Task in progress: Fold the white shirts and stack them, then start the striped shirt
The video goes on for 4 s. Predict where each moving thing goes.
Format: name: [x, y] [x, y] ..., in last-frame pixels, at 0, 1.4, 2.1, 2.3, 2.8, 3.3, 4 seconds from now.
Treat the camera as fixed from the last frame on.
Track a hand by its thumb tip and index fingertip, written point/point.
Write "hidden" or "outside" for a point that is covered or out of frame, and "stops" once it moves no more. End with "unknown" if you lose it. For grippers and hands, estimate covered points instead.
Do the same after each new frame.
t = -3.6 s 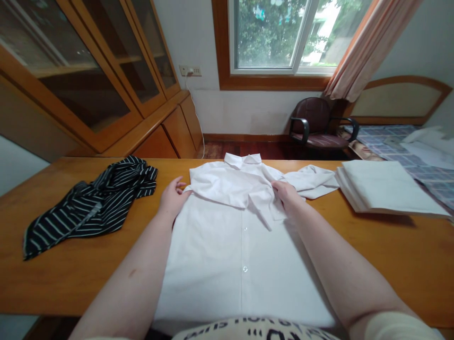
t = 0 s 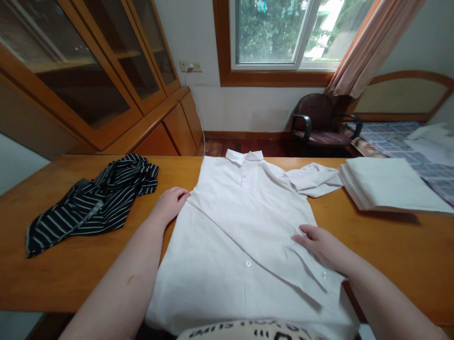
left hand: [188, 195]/[190, 197] [191, 192]/[189, 195] [189, 192]/[188, 194] [189, 192]/[188, 195] [190, 192]/[188, 194] [190, 191]/[188, 193] [211, 198]/[211, 185]
right hand: [293, 239]/[301, 246] [201, 187]/[200, 176] [197, 194]/[196, 180] [206, 185]/[208, 171] [232, 245]/[227, 219] [267, 262]/[259, 232] [279, 258]/[275, 232]

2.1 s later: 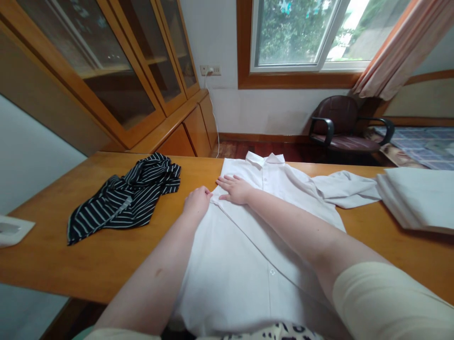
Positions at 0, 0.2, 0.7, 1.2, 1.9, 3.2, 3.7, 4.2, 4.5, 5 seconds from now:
left hand: [211, 194]/[209, 196] [211, 194]/[209, 196] [211, 194]/[209, 195] [212, 192]/[209, 194] [232, 202]/[232, 188] [233, 202]/[232, 189] [257, 292]/[281, 265] [259, 265]/[277, 241] [261, 271]/[282, 246] [262, 252]/[276, 244]
right hand: [219, 196]/[217, 182] [228, 188]/[229, 173] [257, 253]/[250, 224] [295, 275]/[284, 242] [308, 273]/[302, 244] [300, 239]/[289, 237] [328, 198]/[339, 190] [309, 223]/[300, 218] [327, 199]/[318, 200] [323, 198]/[322, 202]

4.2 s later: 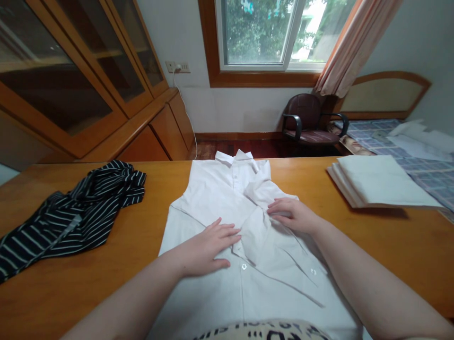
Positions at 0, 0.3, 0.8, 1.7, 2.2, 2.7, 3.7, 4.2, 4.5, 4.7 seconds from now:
left hand: [228, 267]/[246, 239] [231, 273]/[251, 243] [232, 253]/[246, 242] [221, 274]/[241, 238] [197, 222]/[205, 218] [201, 228]/[195, 236] [209, 216]/[211, 202] stops
right hand: [275, 216]/[268, 213] [290, 191]/[284, 193] [290, 190]/[289, 194] [286, 191]/[287, 193] [288, 190]/[288, 193] [289, 190]/[289, 193] [284, 174]/[285, 175] [274, 159]/[276, 162] [277, 155]/[277, 162] [282, 169]/[284, 178]

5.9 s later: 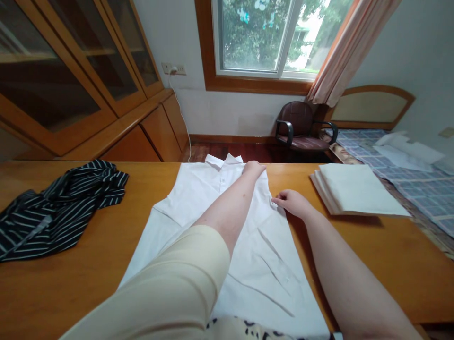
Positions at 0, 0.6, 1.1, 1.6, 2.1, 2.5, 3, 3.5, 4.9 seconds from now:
white button-up shirt: [221, 234] [219, 235] [219, 237] [219, 237] [218, 237] [220, 236] [219, 237] [220, 237] [223, 244]
left hand: [266, 167]/[262, 168] [258, 170]/[261, 170] [249, 203]/[253, 192] [157, 328]/[191, 269] [163, 293]/[159, 307] [159, 258]/[162, 246] [149, 260]/[149, 270] [194, 268]/[202, 243] [212, 221]/[210, 200]
right hand: [272, 200]/[279, 206] [276, 195]/[278, 198] [260, 209]/[257, 193] [259, 210]/[257, 193] [260, 210]/[260, 188] [263, 201]/[268, 184] [272, 197]/[275, 202] [240, 224]/[238, 203] [251, 195]/[259, 185]

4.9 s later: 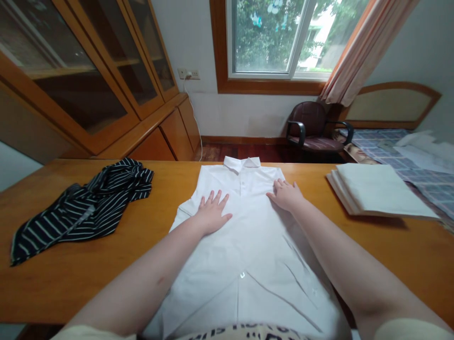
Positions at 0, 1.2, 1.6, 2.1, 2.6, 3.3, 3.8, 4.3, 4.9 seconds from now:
white button-up shirt: [240, 238] [243, 251] [243, 251] [243, 251] [242, 248] [244, 237] [244, 236] [245, 225] [247, 234]
left hand: [231, 215]/[227, 195] [246, 185]/[242, 172] [246, 186]/[249, 175] [246, 186]/[248, 176] [245, 184]/[246, 173] [193, 181]/[193, 181] [204, 193]/[200, 195] [200, 178]/[197, 180] [200, 212]/[196, 212]
right hand: [267, 192]/[274, 183] [248, 186]/[250, 174] [249, 182]/[248, 174] [252, 179]/[256, 170] [274, 170]/[279, 166] [286, 189]/[291, 195] [287, 196]/[291, 199] [292, 179]/[296, 183] [297, 215]/[303, 217]

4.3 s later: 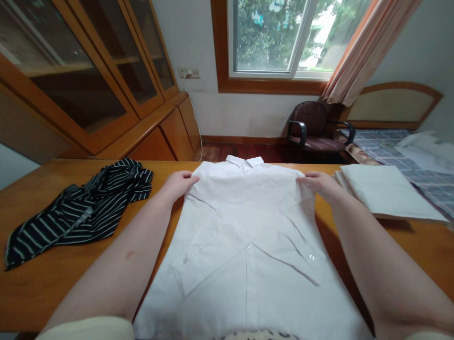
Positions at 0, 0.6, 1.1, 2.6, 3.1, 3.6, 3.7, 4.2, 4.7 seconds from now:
white button-up shirt: [247, 227] [249, 236] [249, 217] [248, 218] [248, 220] [248, 234] [248, 233] [249, 235] [247, 209]
left hand: [200, 179]/[197, 180] [201, 214]/[197, 213] [201, 197]/[200, 198] [201, 178]/[202, 177] [201, 185]/[204, 184] [199, 213]/[198, 214] [201, 208]/[198, 203] [198, 212]/[201, 207] [206, 196]/[208, 191]
right hand: [296, 179]/[299, 184] [301, 217]/[306, 219] [292, 192]/[293, 194] [286, 177]/[285, 178] [292, 184]/[290, 183] [299, 202]/[298, 203] [295, 197]/[292, 198] [299, 210]/[297, 208] [295, 197]/[295, 196]

